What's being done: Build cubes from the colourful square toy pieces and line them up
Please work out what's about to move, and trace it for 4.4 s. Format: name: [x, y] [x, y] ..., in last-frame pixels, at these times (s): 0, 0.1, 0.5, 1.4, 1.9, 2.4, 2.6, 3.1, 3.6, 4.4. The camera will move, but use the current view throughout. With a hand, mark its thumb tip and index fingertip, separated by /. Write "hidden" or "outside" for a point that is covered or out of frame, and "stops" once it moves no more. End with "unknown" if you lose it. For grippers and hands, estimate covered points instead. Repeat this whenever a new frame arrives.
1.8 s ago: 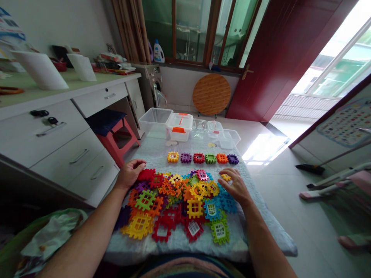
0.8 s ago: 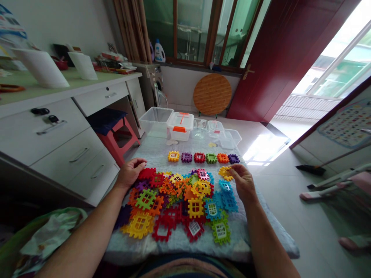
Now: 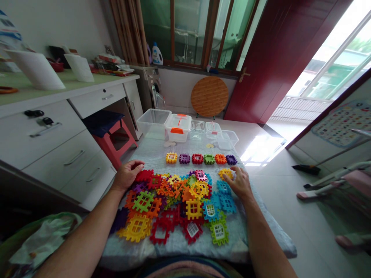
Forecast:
yellow square toy pieces: [225, 174] [225, 173] [225, 174] [228, 173] [228, 173] [210, 163] [187, 156] [171, 155] stops
right hand: [224, 175]/[229, 171] [224, 175]/[229, 170] [223, 176]/[227, 166] [226, 176]/[231, 165] [225, 176]/[230, 164] [210, 169]/[212, 154] [187, 162]/[187, 148] [170, 160]/[170, 148] [169, 163]/[169, 149] [223, 172]/[222, 168]

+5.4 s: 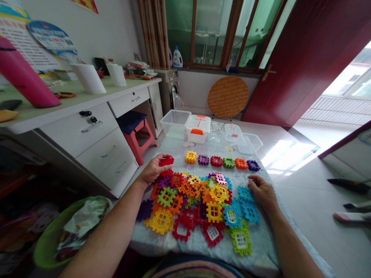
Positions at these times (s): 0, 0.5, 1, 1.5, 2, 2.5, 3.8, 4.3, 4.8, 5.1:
solid red square toy pieces: [166, 161] [165, 158] [166, 171] [168, 170] [174, 159] [175, 160] [197, 150] [220, 159] stops
left hand: [172, 166]/[171, 157] [171, 165]/[170, 153] [168, 176]/[168, 168] [167, 175]/[169, 163] [173, 165]/[177, 151] [174, 166]/[180, 152] [197, 158]/[202, 141] [218, 164]/[225, 149] [217, 167]/[224, 151] [215, 166]/[223, 151]

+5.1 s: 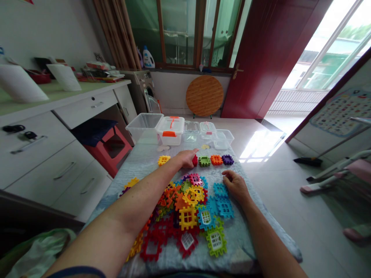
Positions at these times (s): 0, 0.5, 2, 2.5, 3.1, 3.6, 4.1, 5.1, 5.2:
red toy pieces with windows: [195, 179] [195, 179] [215, 176] [213, 175] [214, 175] [213, 177] [214, 175] [192, 156] [191, 157]
left hand: [191, 167]/[198, 150] [179, 166]/[184, 148] [134, 178]/[136, 174] [135, 181]/[136, 178] stops
right hand: [224, 178]/[222, 176] [224, 178]/[222, 176] [219, 175]/[215, 170] [203, 194]/[204, 193] [219, 170]/[220, 171] [211, 180]/[214, 174] [211, 178]/[216, 170] [192, 161]/[192, 151] [192, 163]/[191, 151]

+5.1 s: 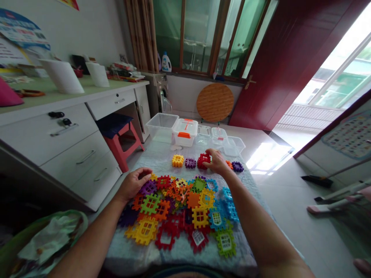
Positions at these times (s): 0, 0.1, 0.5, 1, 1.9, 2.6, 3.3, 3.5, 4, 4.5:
blue toy piece with white window: [212, 185] [212, 185] [212, 185] [212, 185] [221, 175] [226, 189] stops
blue lattice square toy piece: [230, 194] [230, 194] [230, 194] [230, 194] [230, 194] [230, 194] [233, 195] [233, 194] [238, 184] [234, 190]
right hand: [205, 163]/[205, 154] [204, 164]/[204, 154] [202, 165]/[202, 152] [228, 174]/[227, 170] [222, 176]/[221, 175] [231, 199]/[230, 189] [231, 198]/[231, 194] [230, 196]/[232, 193] [236, 184]/[238, 182] [233, 195]/[234, 187]

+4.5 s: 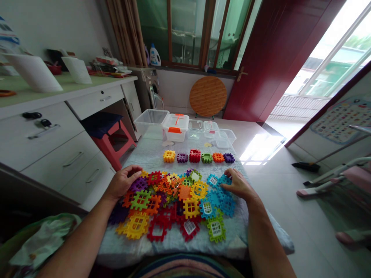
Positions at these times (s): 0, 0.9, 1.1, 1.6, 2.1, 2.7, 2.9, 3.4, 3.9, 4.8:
blue toy piece with white window: [213, 181] [213, 177] [212, 177] [211, 175] [215, 176] [216, 177] [216, 176] [152, 153] [154, 154] [157, 156]
blue lattice square toy piece: [224, 181] [214, 175] [213, 175] [211, 174] [214, 175] [215, 176] [215, 174] [152, 153] [154, 154] [157, 155]
left hand: [142, 173]/[142, 170] [142, 173]/[142, 171] [142, 173]/[142, 170] [140, 165]/[139, 157] [210, 181]/[214, 174] [211, 184]/[212, 175] [211, 182]/[212, 172] [151, 160]/[153, 152] unknown
right hand: [223, 185]/[225, 177] [212, 181]/[212, 169] [212, 183]/[213, 166] [212, 181]/[212, 163] [230, 167]/[231, 162] [229, 168]/[229, 164] [229, 169]/[229, 165] [228, 169]/[228, 165] stops

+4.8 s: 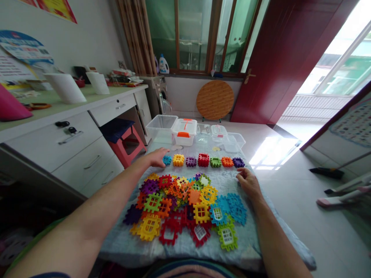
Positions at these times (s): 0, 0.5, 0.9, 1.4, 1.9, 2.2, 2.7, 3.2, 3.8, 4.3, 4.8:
blue lattice square toy piece: [238, 210] [238, 210] [232, 196] [229, 185] [230, 180] [228, 186] [227, 180] [228, 185] [230, 187] [228, 178] [227, 178]
blue toy piece with arched window: [217, 214] [217, 214] [217, 214] [213, 199] [210, 186] [210, 184] [215, 182] [219, 180] [215, 179] [225, 182] [225, 181]
green toy piece with white window: [227, 236] [227, 236] [227, 236] [226, 222] [225, 210] [224, 204] stops
left hand: [163, 166]/[170, 154] [155, 183]/[155, 173] [199, 230]/[204, 203] [235, 250]/[237, 236] [226, 209]/[231, 202] [225, 210]/[226, 199] [223, 200]/[226, 187] [219, 189]/[223, 175] [214, 186]/[219, 173] [223, 181]/[231, 170] [222, 181]/[230, 171]
right hand: [237, 176]/[236, 172] [238, 204]/[232, 190] [233, 201]/[230, 191] [232, 184]/[231, 178] [236, 180]/[235, 177] [232, 187]/[230, 183] [229, 187]/[229, 174] [233, 189]/[232, 178] [234, 189]/[231, 184] [234, 185]/[233, 170] [232, 189]/[231, 171]

